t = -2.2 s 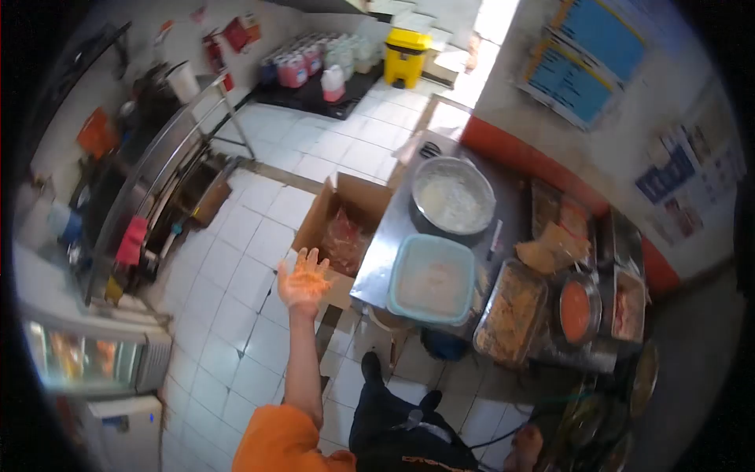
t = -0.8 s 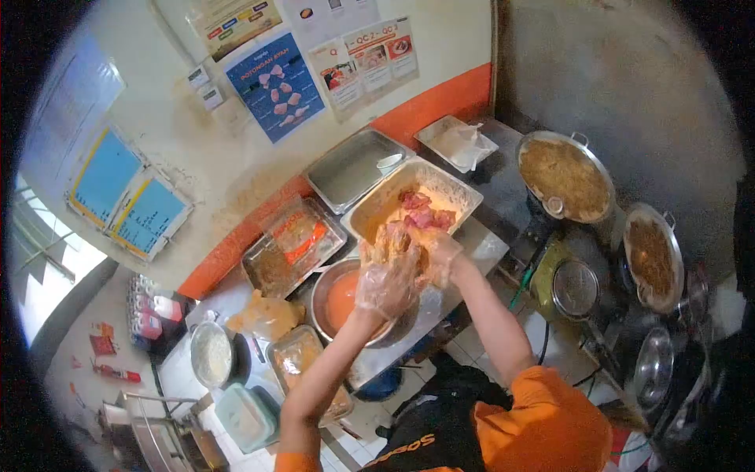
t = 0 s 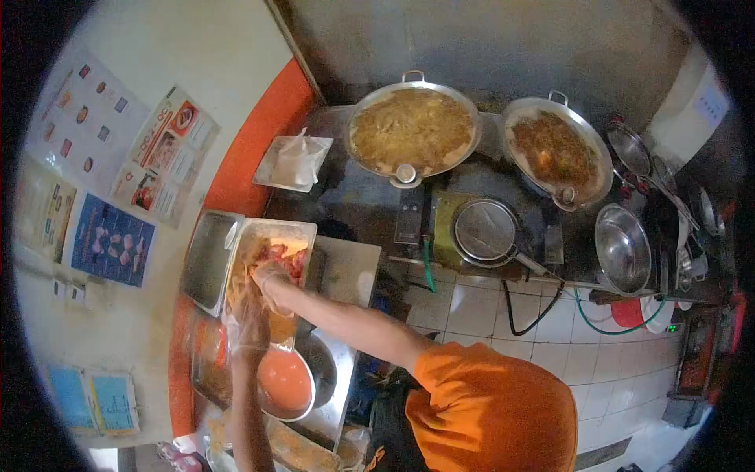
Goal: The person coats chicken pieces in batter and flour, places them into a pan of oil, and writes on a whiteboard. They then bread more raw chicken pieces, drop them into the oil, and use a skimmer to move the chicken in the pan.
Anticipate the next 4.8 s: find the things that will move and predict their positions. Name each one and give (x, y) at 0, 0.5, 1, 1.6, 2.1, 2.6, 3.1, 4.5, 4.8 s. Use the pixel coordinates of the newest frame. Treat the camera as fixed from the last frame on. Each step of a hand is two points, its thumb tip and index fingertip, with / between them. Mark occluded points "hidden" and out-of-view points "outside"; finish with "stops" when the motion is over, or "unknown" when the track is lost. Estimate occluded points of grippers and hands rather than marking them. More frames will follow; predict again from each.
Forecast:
shallow steel tray with orange breading: (295, 448) (295, 448) (295, 448) (295, 448) (295, 448) (295, 448) (301, 450) (274, 256) (275, 247)
left hand: (264, 309)/(246, 280) (298, 339)/(282, 314) (267, 297)/(243, 295) (237, 277)/(237, 282) (241, 266)/(241, 274) (230, 401)/(217, 391) outside (270, 339)/(265, 331) (270, 330)/(260, 319)
right hand: (253, 272)/(255, 275) (261, 247)/(259, 253) (251, 263)/(249, 267) (231, 279)/(232, 278) (245, 271)/(243, 267) (286, 306)/(276, 298) (334, 397)/(325, 383) (286, 239)/(287, 227) (284, 234)/(285, 225)

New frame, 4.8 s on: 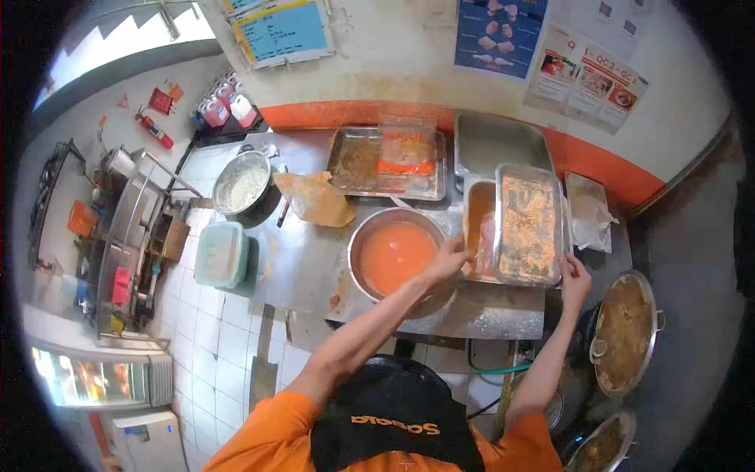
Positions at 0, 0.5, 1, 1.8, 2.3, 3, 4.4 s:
plastic bag of orange flour: (316, 198) (316, 198) (316, 198) (285, 251) (295, 373) (326, 305) hidden
left hand: (472, 257)/(474, 237) (449, 249)/(448, 228) (290, 196)/(289, 172) (237, 231)/(235, 228) (267, 359)/(266, 357) (304, 302)/(307, 297) (304, 309)/(306, 296)
right hand: (564, 259)/(569, 255) (572, 269)/(576, 261) (530, 330)/(530, 325) (491, 386)/(489, 382) (395, 453)/(396, 450) outside (367, 460)/(367, 460)

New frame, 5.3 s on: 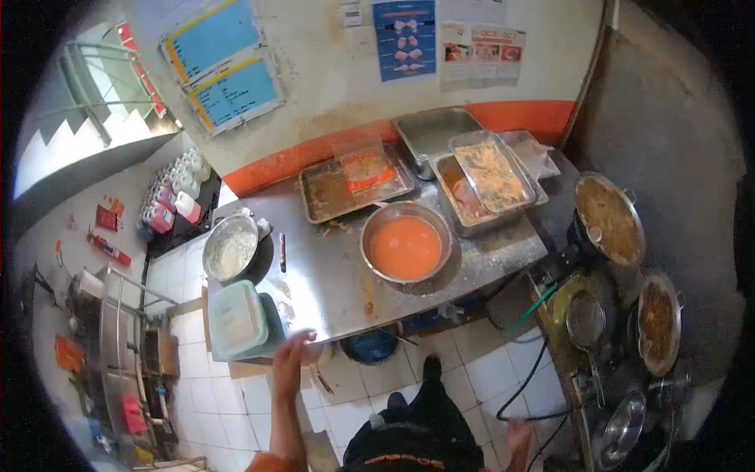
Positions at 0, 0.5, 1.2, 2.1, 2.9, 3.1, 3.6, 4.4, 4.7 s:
round mesh skimmer with long handle: (585, 319) (585, 319) (585, 319) (591, 315) (588, 316) (588, 313) (588, 309) (632, 216) (629, 205)
left hand: (302, 338)/(312, 338) (324, 185)/(324, 178) (370, 226)/(370, 216) (536, 276)/(534, 281) (540, 274)/(540, 274) (538, 274)/(537, 275) (536, 274)/(536, 275) (452, 310)/(449, 309) (406, 221)/(405, 223)
right hand: (510, 419)/(509, 418) (526, 356)/(526, 350) (597, 386)/(606, 387) (575, 366)/(572, 364) (568, 372)/(570, 365) (567, 370)/(570, 364) (566, 368)/(570, 362) (631, 265)/(633, 258) (627, 251)/(633, 241)

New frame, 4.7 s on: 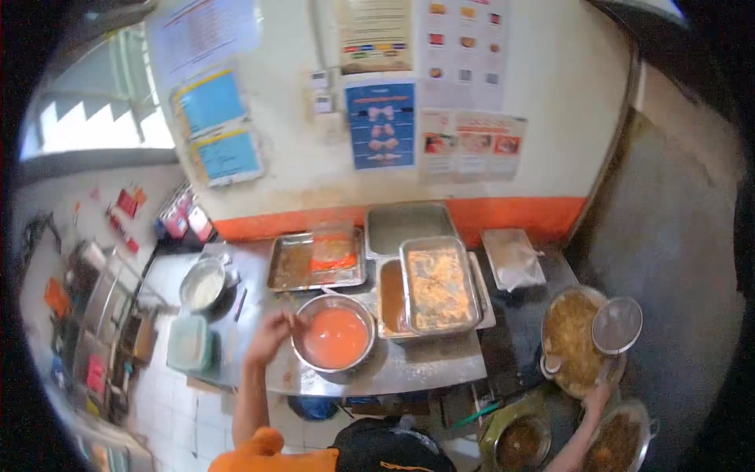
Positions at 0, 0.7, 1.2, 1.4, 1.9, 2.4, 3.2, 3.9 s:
round mesh skimmer with long handle: (616, 324) (636, 315) (644, 307) (644, 307) (643, 310) (635, 311) (627, 309) (626, 313)
left hand: (292, 324)/(293, 325) (319, 107)/(320, 107) (321, 100)/(324, 107) (320, 100)/(324, 107) (316, 102)/(319, 109) (313, 100)/(316, 109) (314, 104)/(315, 111) (294, 115)/(298, 114)
right hand: (587, 384)/(601, 373) (603, 378)/(608, 374) (603, 375)/(609, 369) (604, 376)/(610, 370) (602, 381)/(609, 374) (596, 384)/(607, 374) (593, 385)/(603, 375) (586, 386)/(596, 378)

